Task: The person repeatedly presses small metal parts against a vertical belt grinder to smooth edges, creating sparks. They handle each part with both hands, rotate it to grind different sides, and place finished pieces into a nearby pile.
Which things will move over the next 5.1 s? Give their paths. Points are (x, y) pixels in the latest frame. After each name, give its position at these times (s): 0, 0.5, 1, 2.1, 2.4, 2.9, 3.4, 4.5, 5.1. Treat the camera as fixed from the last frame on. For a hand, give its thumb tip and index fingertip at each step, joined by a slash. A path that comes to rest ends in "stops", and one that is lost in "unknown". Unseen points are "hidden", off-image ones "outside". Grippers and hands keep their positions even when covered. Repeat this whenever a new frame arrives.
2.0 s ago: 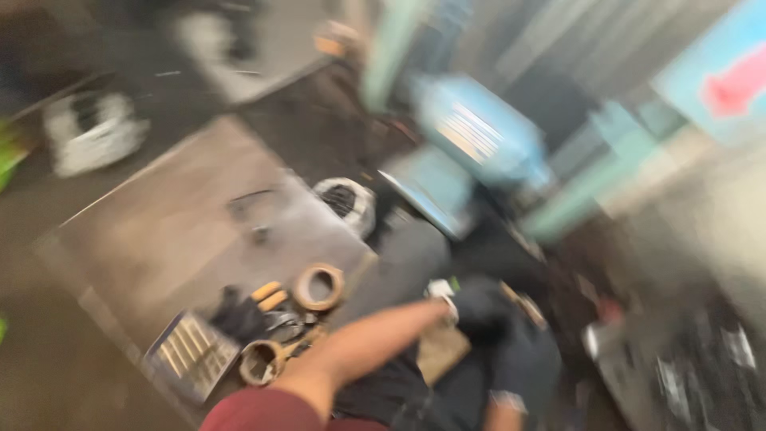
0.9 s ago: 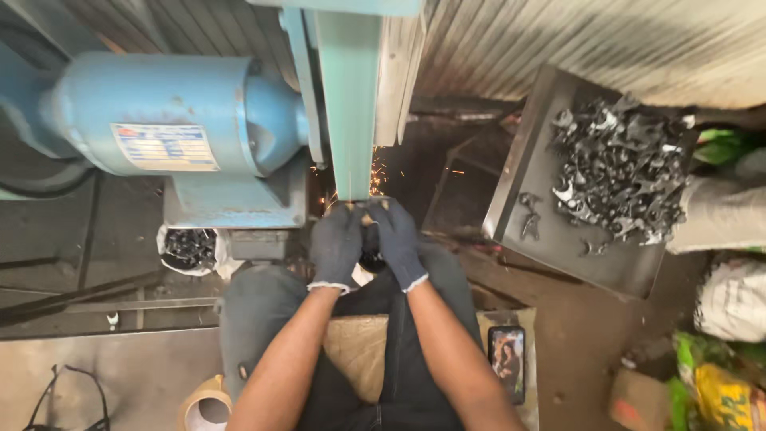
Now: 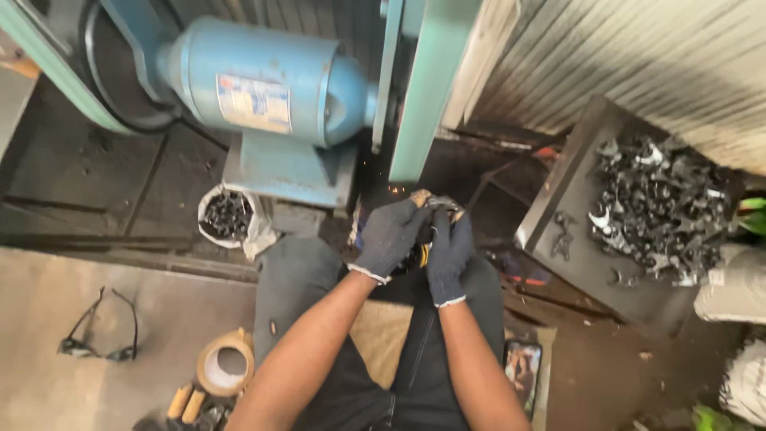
small dark metal fork part: (438, 201) (406, 209) (404, 203) (417, 195) (406, 208) (407, 210) (404, 216) (412, 202) (419, 211)
left hand: (426, 211)/(419, 206) (402, 209)/(399, 209) (398, 203)/(389, 219) (410, 200)/(403, 206) (399, 214)/(396, 211) (402, 215)/(394, 210) (396, 225)/(391, 215) (405, 204)/(397, 210) (409, 210)/(406, 207)
right hand: (440, 211)/(438, 204) (412, 217)/(410, 218) (409, 214)/(406, 213) (421, 204)/(421, 207) (408, 221)/(419, 226) (410, 220)/(409, 216) (412, 222)/(403, 221) (422, 203)/(417, 209) (415, 221)/(428, 200)

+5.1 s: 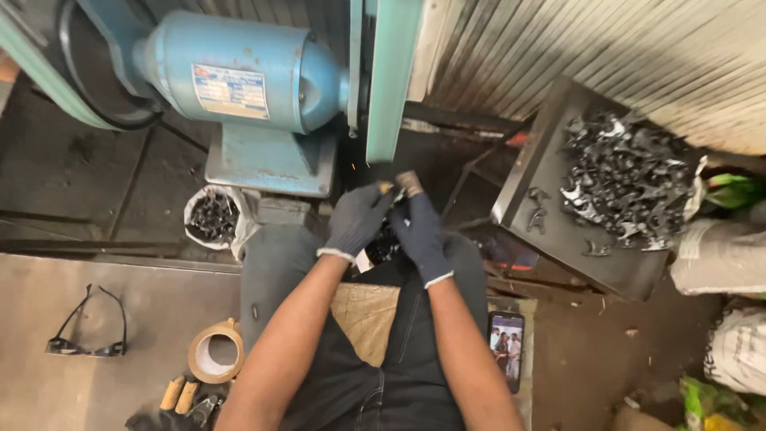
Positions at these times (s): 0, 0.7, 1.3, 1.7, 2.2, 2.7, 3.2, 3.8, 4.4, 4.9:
small dark metal fork part: (399, 195) (387, 214) (386, 182) (383, 187) (390, 201) (381, 180) (380, 184) (394, 192) (394, 177) hidden
left hand: (389, 194)/(385, 192) (380, 212)/(385, 219) (377, 190)/(382, 197) (373, 194)/(376, 202) (377, 203)/(375, 208) (375, 183)/(371, 192) (369, 195)/(375, 195) (386, 207)/(382, 215) (393, 193)/(401, 187) (398, 233)/(395, 231)
right hand: (395, 205)/(406, 184) (381, 235)/(380, 200) (381, 196)/(375, 182) (383, 201)/(375, 194) (384, 209)/(381, 186) (377, 194)/(373, 178) (373, 197)/(367, 185) (401, 197)/(404, 180) (405, 163)/(403, 158) (536, 218)/(557, 208)

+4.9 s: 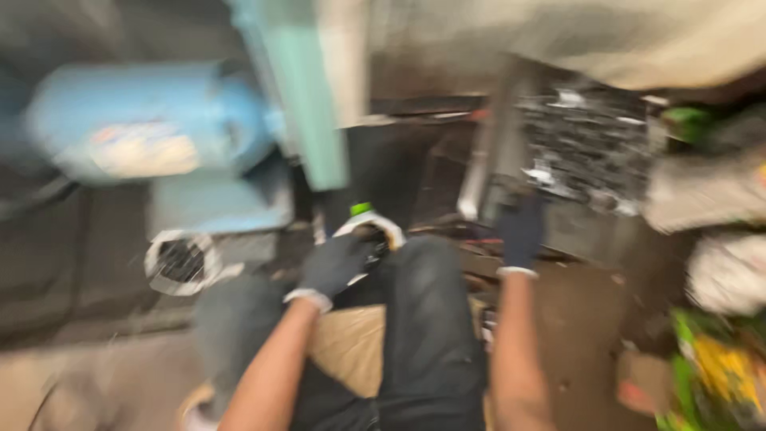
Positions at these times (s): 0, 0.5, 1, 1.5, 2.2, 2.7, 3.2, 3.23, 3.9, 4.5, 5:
small dark metal fork part: (510, 195) (448, 203) (354, 216) (330, 198) (349, 208) (372, 199) (345, 198) (342, 198) (354, 197) (351, 217) (332, 197)
left hand: (370, 247)/(368, 244) (390, 236)/(385, 207) (348, 229)/(337, 191) (317, 208)/(316, 217) (341, 212)/(336, 203) (364, 206)/(354, 209) (339, 207)/(341, 205) (338, 207)/(341, 205) (351, 200)/(349, 210) (332, 221)/(328, 214) (329, 201)/(326, 207)
right hand: (506, 200)/(525, 185) (368, 193)/(374, 175) (363, 222)/(353, 213) (337, 208)/(331, 207) (358, 212)/(354, 207) (380, 205)/(377, 194) (354, 209)/(356, 210) (354, 206)/(355, 207) (365, 204)/(365, 209) (356, 219)/(351, 214) (343, 201)/(342, 204)

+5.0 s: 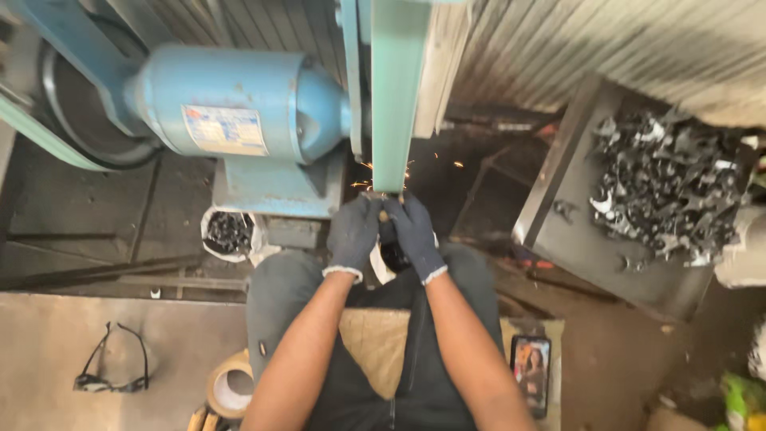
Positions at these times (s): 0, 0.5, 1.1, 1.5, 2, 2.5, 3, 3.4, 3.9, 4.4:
small dark metal fork part: (383, 196) (399, 196) (395, 223) (403, 235) (390, 197) (389, 200) (399, 231) (390, 197) (406, 212) (406, 194)
left hand: (379, 200)/(374, 204) (394, 202)/(389, 210) (387, 224)/(386, 219) (390, 235)/(398, 243) (381, 204)/(385, 206) (380, 208)/(377, 211) (390, 224)/(396, 232) (382, 200)/(387, 203) (401, 225)/(395, 230) (402, 219)/(411, 207)
right hand: (392, 202)/(390, 204) (411, 197)/(406, 201) (396, 241)/(403, 212) (396, 255)/(391, 223) (385, 202)/(379, 199) (384, 215)/(380, 199) (393, 246)/(386, 215) (385, 202)/(381, 200) (413, 211)/(419, 189) (420, 176)/(415, 169)

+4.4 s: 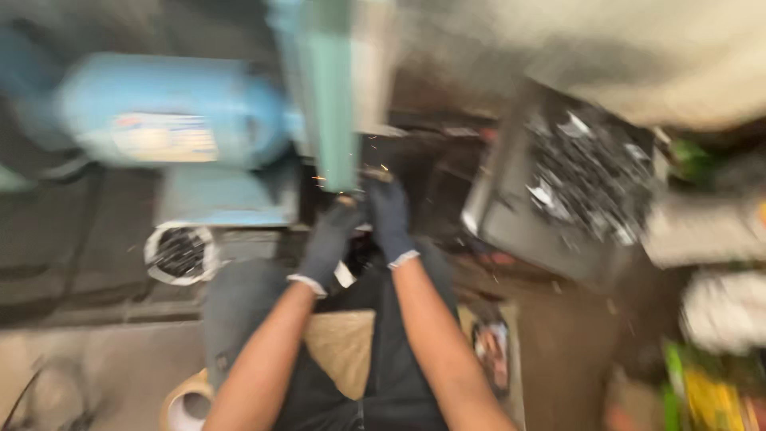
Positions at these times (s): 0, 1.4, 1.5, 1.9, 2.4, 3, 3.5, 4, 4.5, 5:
small dark metal fork part: hidden hidden hidden hidden hidden hidden hidden (537, 227) (373, 291) (371, 259)
handful of dark metal fork parts: hidden hidden hidden hidden hidden hidden (584, 200) (517, 225) (519, 232) (519, 232)
left hand: (358, 221)/(367, 209) (390, 331)/(375, 324) (389, 333)/(374, 322) (379, 344)/(363, 330) (373, 335)/(364, 320) (375, 331)/(366, 325) (375, 334)/(364, 328) (379, 332)/(368, 325) (363, 301)/(363, 274) (355, 288)/(349, 257)
right hand: (373, 178)/(368, 172) (508, 360)/(507, 360) (506, 353)/(505, 355) (492, 332)/(507, 320) (510, 339)/(506, 331) (502, 343)/(510, 341) (558, 216)/(582, 201) (540, 225)/(550, 222) (379, 298)/(378, 282) (379, 280)/(376, 272)

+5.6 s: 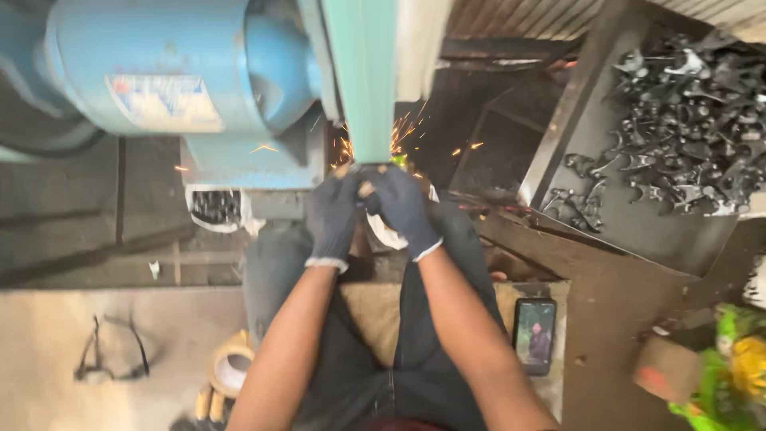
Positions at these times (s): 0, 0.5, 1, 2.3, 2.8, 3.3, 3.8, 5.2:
small dark metal fork part: (366, 170) (392, 182) (423, 170) (383, 179) (395, 156) (386, 182) (371, 165) (389, 207)
left hand: (356, 173)/(356, 179) (382, 188)/(372, 190) (407, 179)/(397, 185) (376, 184)/(365, 199) (388, 164)/(384, 166) (368, 187)/(365, 176) (363, 174)/(356, 184) (380, 208)/(376, 196)
right hand: (376, 176)/(367, 168) (399, 188)/(399, 181) (427, 179)/(425, 170) (390, 188)/(394, 184) (402, 169)/(396, 168) (395, 188)/(393, 185) (383, 174)/(384, 180) (391, 219)/(392, 184)

